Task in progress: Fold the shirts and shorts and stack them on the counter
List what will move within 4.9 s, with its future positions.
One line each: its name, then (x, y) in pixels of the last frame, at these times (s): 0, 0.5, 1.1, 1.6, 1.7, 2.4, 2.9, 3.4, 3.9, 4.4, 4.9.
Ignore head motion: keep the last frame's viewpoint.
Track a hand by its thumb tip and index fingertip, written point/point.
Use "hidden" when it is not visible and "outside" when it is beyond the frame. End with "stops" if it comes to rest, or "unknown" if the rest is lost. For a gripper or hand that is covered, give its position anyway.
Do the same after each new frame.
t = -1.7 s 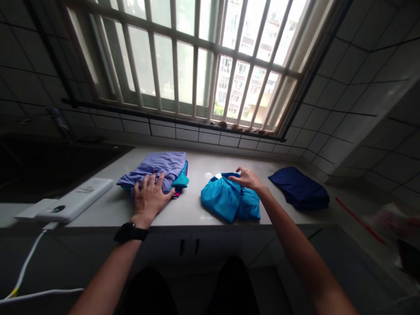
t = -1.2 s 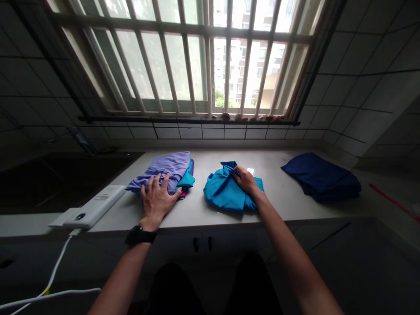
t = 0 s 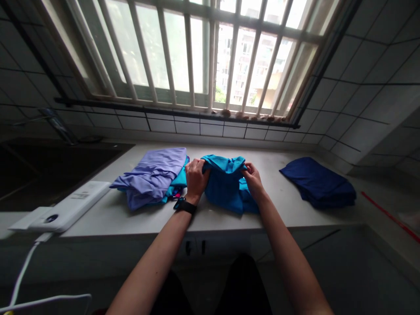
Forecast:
bright blue T-shirt with logo: (225, 183) (232, 187) (227, 184) (228, 191) (229, 190) (226, 176) (225, 182) (227, 183) (223, 188) (224, 187) (218, 187)
left hand: (208, 166)/(208, 166) (222, 180)/(218, 170) (199, 162)/(201, 159) (217, 172)/(216, 164) (217, 172)/(215, 165) (205, 165)/(205, 162) (214, 174)/(214, 168) (214, 178)/(213, 174) (210, 171)/(212, 170) (216, 177)/(212, 168) (206, 164)/(203, 167)
right hand: (239, 168)/(242, 168) (244, 167)/(246, 168) (241, 167)/(243, 171) (230, 184)/(232, 181) (236, 177)/(238, 177) (246, 165)/(248, 159) (233, 178)/(235, 172) (235, 175)/(238, 173) (231, 187)/(233, 186) (236, 174)/(246, 160) (250, 171)/(255, 158)

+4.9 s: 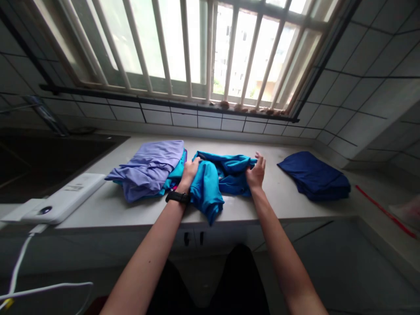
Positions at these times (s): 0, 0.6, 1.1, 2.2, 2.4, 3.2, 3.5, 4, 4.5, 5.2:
bright blue T-shirt with logo: (217, 180) (219, 185) (219, 184) (221, 189) (222, 189) (220, 209) (221, 212) (222, 213) (219, 218) (217, 216)
left hand: (204, 158)/(201, 161) (211, 164)/(207, 161) (210, 165)/(207, 165) (204, 164)/(202, 162) (204, 170)/(205, 172) (224, 180)/(221, 181) (210, 157)/(207, 161) (217, 168)/(217, 169) (222, 179)/(222, 165) (198, 157)/(195, 157)
right hand: (248, 164)/(253, 152) (242, 168)/(239, 164) (228, 177)/(226, 175) (241, 167)/(246, 176) (249, 165)/(244, 173) (237, 163)/(236, 165) (241, 159)/(239, 160) (246, 155)/(246, 154) (223, 179)/(223, 178) (223, 191)/(223, 188)

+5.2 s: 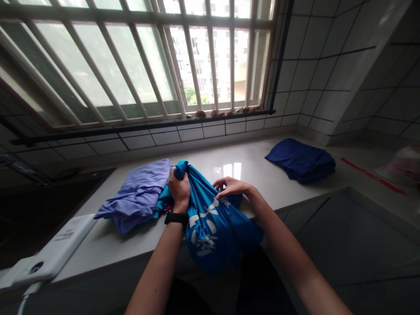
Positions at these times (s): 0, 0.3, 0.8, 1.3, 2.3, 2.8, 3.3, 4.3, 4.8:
bright blue T-shirt with logo: (217, 223) (220, 205) (223, 211) (224, 214) (225, 214) (226, 215) (223, 211) (225, 215) (223, 212)
left hand: (184, 171)/(181, 172) (188, 171)/(175, 167) (193, 178)/(187, 168) (183, 175)/(185, 177) (217, 189)/(216, 186) (219, 190)/(212, 192) (184, 174)/(186, 174) (212, 184)/(213, 172) (183, 178)/(190, 178)
right hand: (215, 198)/(215, 195) (229, 165)/(227, 163) (229, 163)/(219, 167) (218, 180)/(217, 175) (230, 169)/(231, 169) (226, 171)/(229, 175) (236, 164)/(234, 158) (216, 177)/(229, 177) (230, 173)/(227, 170)

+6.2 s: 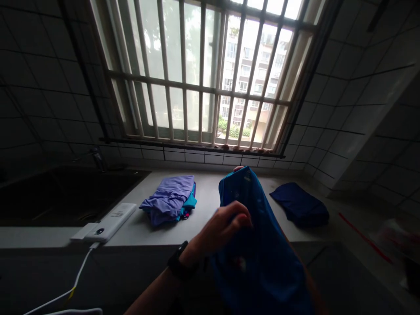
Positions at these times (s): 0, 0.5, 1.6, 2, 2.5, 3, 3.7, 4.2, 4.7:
bright blue T-shirt with logo: (257, 241) (224, 239) (225, 230) (224, 233) (217, 235) (218, 234) (220, 231) stops
left hand: (243, 214)/(247, 219) (218, 201)/(212, 208) (201, 190)/(201, 182) (202, 202)/(204, 203) (206, 194)/(209, 190) (208, 201)/(210, 198) (207, 201)/(210, 202) (209, 200)/(210, 200) (206, 195)/(205, 192)
right hand: (237, 178)/(230, 176) (234, 197)/(229, 195) (241, 191)/(240, 186) (237, 207)/(232, 197) (238, 203)/(236, 200) (238, 202)/(234, 201) (246, 214)/(245, 211) (241, 204)/(240, 199) (226, 200)/(227, 192)

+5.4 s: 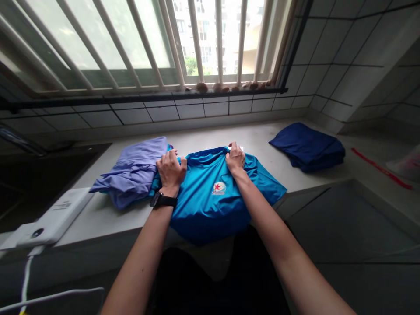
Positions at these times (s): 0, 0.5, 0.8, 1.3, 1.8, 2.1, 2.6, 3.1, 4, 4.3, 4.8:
left hand: (182, 158)/(180, 152) (168, 173)/(163, 174) (175, 169)/(172, 171) (180, 169)/(177, 168) unknown
right hand: (230, 153)/(228, 148) (229, 156)/(227, 150) (228, 155)/(226, 151) (228, 156)/(226, 152) (227, 156)/(225, 151) (230, 152)/(226, 148) (225, 158)/(221, 156) (253, 166)/(254, 161) (260, 153)/(261, 148) (271, 168)/(268, 163) (252, 155)/(249, 150)

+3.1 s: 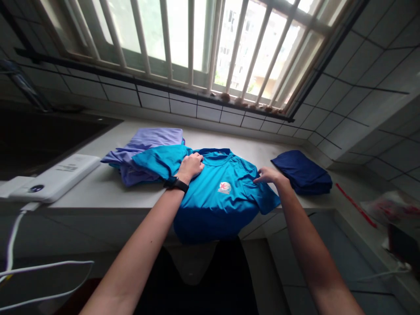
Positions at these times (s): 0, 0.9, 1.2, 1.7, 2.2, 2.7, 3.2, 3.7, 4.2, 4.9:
left hand: (200, 163)/(203, 161) (200, 163)/(203, 161) (200, 163)/(202, 160) (200, 162)/(202, 161) (196, 154)/(201, 156) (199, 162)/(202, 163) stops
right hand: (255, 177)/(255, 173) (263, 168)/(263, 163) (270, 183)/(268, 179) (256, 167)/(253, 163) (238, 164)/(234, 159) (237, 167)/(235, 162) (272, 179)/(278, 172) (274, 171)/(275, 170) (269, 156)/(265, 153) (248, 172)/(244, 179)

